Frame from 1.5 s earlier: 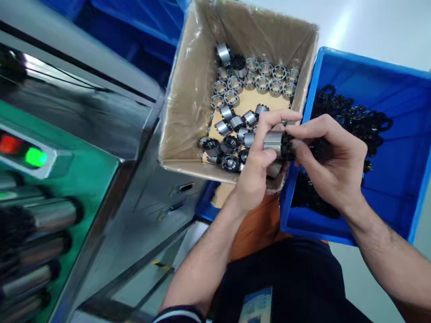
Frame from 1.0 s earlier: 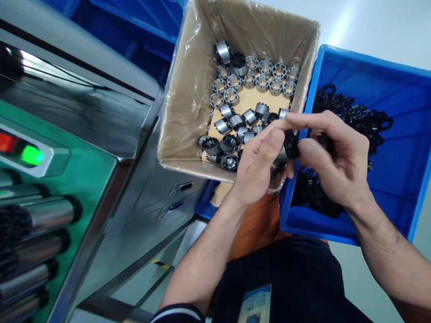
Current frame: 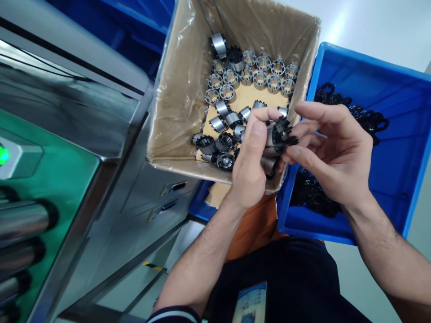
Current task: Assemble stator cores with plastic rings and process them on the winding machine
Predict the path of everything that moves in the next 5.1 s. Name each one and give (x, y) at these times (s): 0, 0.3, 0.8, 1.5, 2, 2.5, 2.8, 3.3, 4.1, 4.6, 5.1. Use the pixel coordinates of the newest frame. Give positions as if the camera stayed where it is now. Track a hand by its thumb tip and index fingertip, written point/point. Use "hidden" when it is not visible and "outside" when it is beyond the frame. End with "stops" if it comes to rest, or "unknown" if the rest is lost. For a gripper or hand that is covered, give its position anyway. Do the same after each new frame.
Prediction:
silver stator core: (268, 164) (270, 165) hidden hidden (268, 135) (269, 140) (280, 144) (280, 143) (282, 146) (278, 146) (272, 130)
black plastic ring: hidden hidden hidden hidden (331, 124) (292, 137) (293, 140) (291, 145) (291, 148) (285, 140) hidden
black plastic ring: hidden hidden hidden hidden hidden hidden hidden hidden hidden (301, 157) (295, 147)
left hand: (263, 114)/(281, 121) (260, 119)/(285, 127) (283, 132)/(295, 127) (282, 115)/(270, 98) (253, 97)/(279, 126) (266, 110)/(279, 132) (271, 124)/(293, 127) (264, 131)/(302, 132) (276, 131)/(301, 134) (240, 117)/(297, 134) (259, 109)/(281, 107)
right hand: (278, 158)/(292, 110) (274, 166)/(283, 126) (276, 167)/(276, 144) (304, 148)/(304, 128) (315, 125)/(320, 126) (279, 164)/(292, 154) (274, 165)/(293, 157) (277, 172)/(296, 162) (277, 177)/(298, 169) (290, 180)/(298, 149) (281, 154)/(286, 128)

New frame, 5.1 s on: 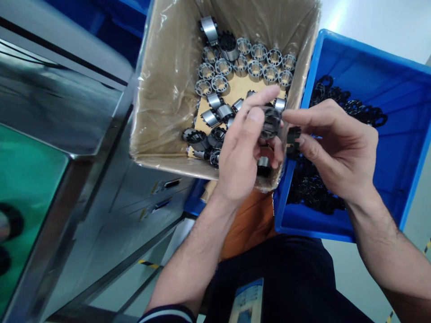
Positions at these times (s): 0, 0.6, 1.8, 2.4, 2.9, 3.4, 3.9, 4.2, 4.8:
silver stator core: (269, 124) (277, 140) (267, 133) (271, 141) hidden hidden hidden hidden hidden
silver stator core: hidden hidden hidden hidden hidden (245, 52) (271, 129) (275, 132) (276, 144)
silver stator core: hidden hidden hidden hidden hidden (246, 82) (270, 159) (271, 161) (272, 169)
black plastic ring: (294, 143) (289, 141) (280, 133) (288, 140) hidden hidden hidden hidden hidden
black plastic ring: hidden hidden hidden hidden hidden (325, 116) (309, 131) (295, 132) (287, 144)
black plastic ring: hidden hidden hidden hidden hidden hidden (331, 131) (320, 134) (315, 144)
left hand: (253, 99)/(278, 99) (279, 117)/(291, 128) (262, 103)/(284, 114) (293, 144)/(290, 129) (221, 76)/(226, 70) (245, 73)/(242, 66) (271, 93)/(282, 114) (268, 104)/(287, 120) (273, 114)/(298, 116)
right hand: (278, 151)/(284, 122) (277, 143)/(292, 128) (274, 162)/(278, 123) (287, 145)/(294, 107) (296, 144)/(294, 130) (308, 121)/(320, 113) (290, 153)/(293, 115) (280, 154)/(286, 119) (267, 169)/(283, 137)

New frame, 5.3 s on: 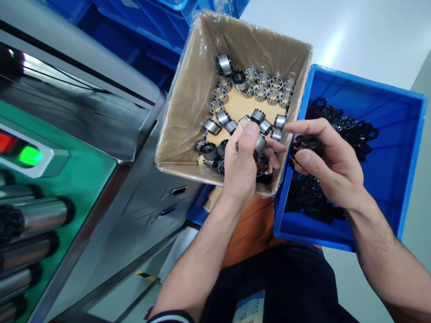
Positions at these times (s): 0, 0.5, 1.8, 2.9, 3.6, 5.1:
silver stator core: (259, 144) (275, 150) hidden hidden hidden hidden
silver stator core: (261, 164) (270, 169) (251, 137) (268, 152) (261, 160) (271, 148)
black plastic ring: (302, 149) (292, 153) hidden hidden hidden hidden
left hand: (253, 111)/(270, 135) (272, 132)/(284, 142) (256, 121)/(259, 120) (259, 139)/(288, 135) (294, 153)/(281, 158) (290, 135)/(295, 141)
right hand: (288, 158)/(284, 133) (287, 149)/(284, 138) (286, 168)/(294, 157) (273, 172)/(274, 148) (288, 163)/(288, 137) (289, 145)/(276, 154)

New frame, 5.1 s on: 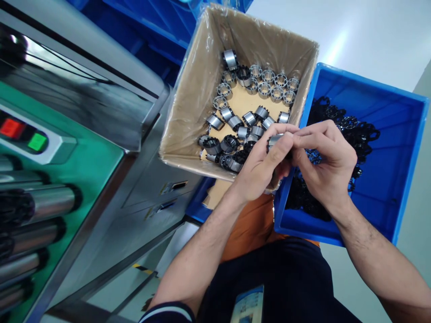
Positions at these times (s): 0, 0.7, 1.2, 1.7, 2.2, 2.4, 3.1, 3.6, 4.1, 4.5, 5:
silver stator core: hidden hidden hidden hidden (280, 141) (281, 140) (279, 146) (276, 148) (279, 148) (264, 148) (270, 132)
silver stator core: hidden hidden hidden hidden (273, 166) (276, 167) (272, 168) hidden hidden hidden (265, 160)
black plastic ring: hidden hidden (306, 139) (305, 129) (306, 141) (293, 143) (288, 147) (284, 150) (287, 149) (273, 145) hidden
black plastic ring: hidden hidden hidden hidden hidden hidden hidden hidden hidden (324, 158) (298, 144)
left hand: (296, 131)/(299, 138) (242, 79)/(227, 88) (235, 82)/(222, 81) unknown
right hand: (293, 141)/(281, 150) (303, 146)/(303, 136) (301, 140)/(300, 135) (296, 146)/(303, 140) (305, 138)/(301, 131) (301, 137)/(288, 136) (296, 142)/(283, 151) (291, 150)/(278, 161) (292, 145)/(281, 154) (326, 131)/(314, 119) (299, 146)/(289, 130)

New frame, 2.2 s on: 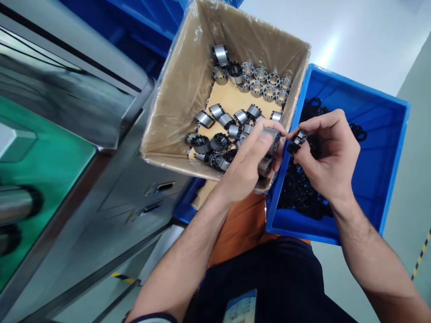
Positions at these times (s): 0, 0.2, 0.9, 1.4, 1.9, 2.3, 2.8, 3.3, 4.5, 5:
silver stator core: (271, 140) (272, 139) (271, 145) (268, 148) (270, 147) (255, 147) (262, 131) (272, 145) hidden (241, 99)
silver stator core: (265, 166) (268, 166) (263, 168) hidden hidden hidden (256, 160) hidden (191, 140) (262, 136)
black plastic ring: (298, 141) (284, 142) (279, 147) (275, 149) (278, 149) (264, 144) hidden hidden hidden hidden
black plastic ring: hidden hidden hidden hidden hidden (315, 157) (290, 143) (279, 147) hidden hidden
left hand: (281, 129)/(284, 139) (275, 126)/(286, 129) (264, 122)/(290, 138) (256, 126)/(287, 144) (265, 127)/(286, 142) (240, 119)/(277, 141) (257, 111)/(272, 113) (269, 127)/(288, 132) (247, 131)/(194, 65) (282, 133)/(268, 120)
right hand: (296, 138)/(293, 130) (292, 137)/(279, 135) (288, 141)/(274, 151) (282, 149)/(269, 160) (284, 144)/(273, 153) (316, 131)/(305, 119) (290, 145)/(280, 129) (281, 142)/(281, 141) (291, 163)/(290, 147) (305, 148)/(301, 137)

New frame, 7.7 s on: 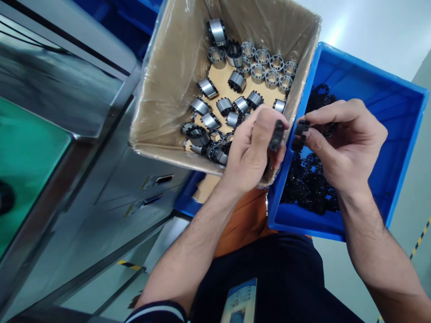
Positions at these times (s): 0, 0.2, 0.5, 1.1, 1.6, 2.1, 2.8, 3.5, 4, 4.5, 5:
silver stator core: (275, 135) (277, 134) (279, 134) (279, 136) (277, 137) (273, 139) (260, 137) (269, 136) (268, 137) (269, 136) (274, 136)
black plastic ring: hidden hidden hidden hidden hidden (261, 139) (249, 137) hidden hidden hidden hidden
black plastic ring: (300, 135) (295, 134) (292, 135) (289, 137) (289, 137) (288, 137) (278, 134) (281, 136) (279, 138) (281, 135) (284, 136)
left hand: (265, 100)/(287, 126) (259, 98)/(289, 129) (273, 110)/(293, 119) (266, 120)/(294, 118) (270, 118)/(295, 119) (315, 171)/(298, 122) (294, 141)/(289, 114) (257, 116)/(285, 112) (259, 111)/(285, 113) (247, 116)/(291, 114) (267, 117)/(292, 116)
right hand: (294, 126)/(304, 125) (290, 124)/(295, 116) (292, 125)/(290, 120) (290, 129)/(289, 129) (292, 131)/(287, 132) (290, 137)/(285, 129) (282, 146)/(279, 125) (273, 164)/(279, 126) (276, 162)/(279, 135) (271, 157)/(282, 123) (274, 160)/(285, 126)

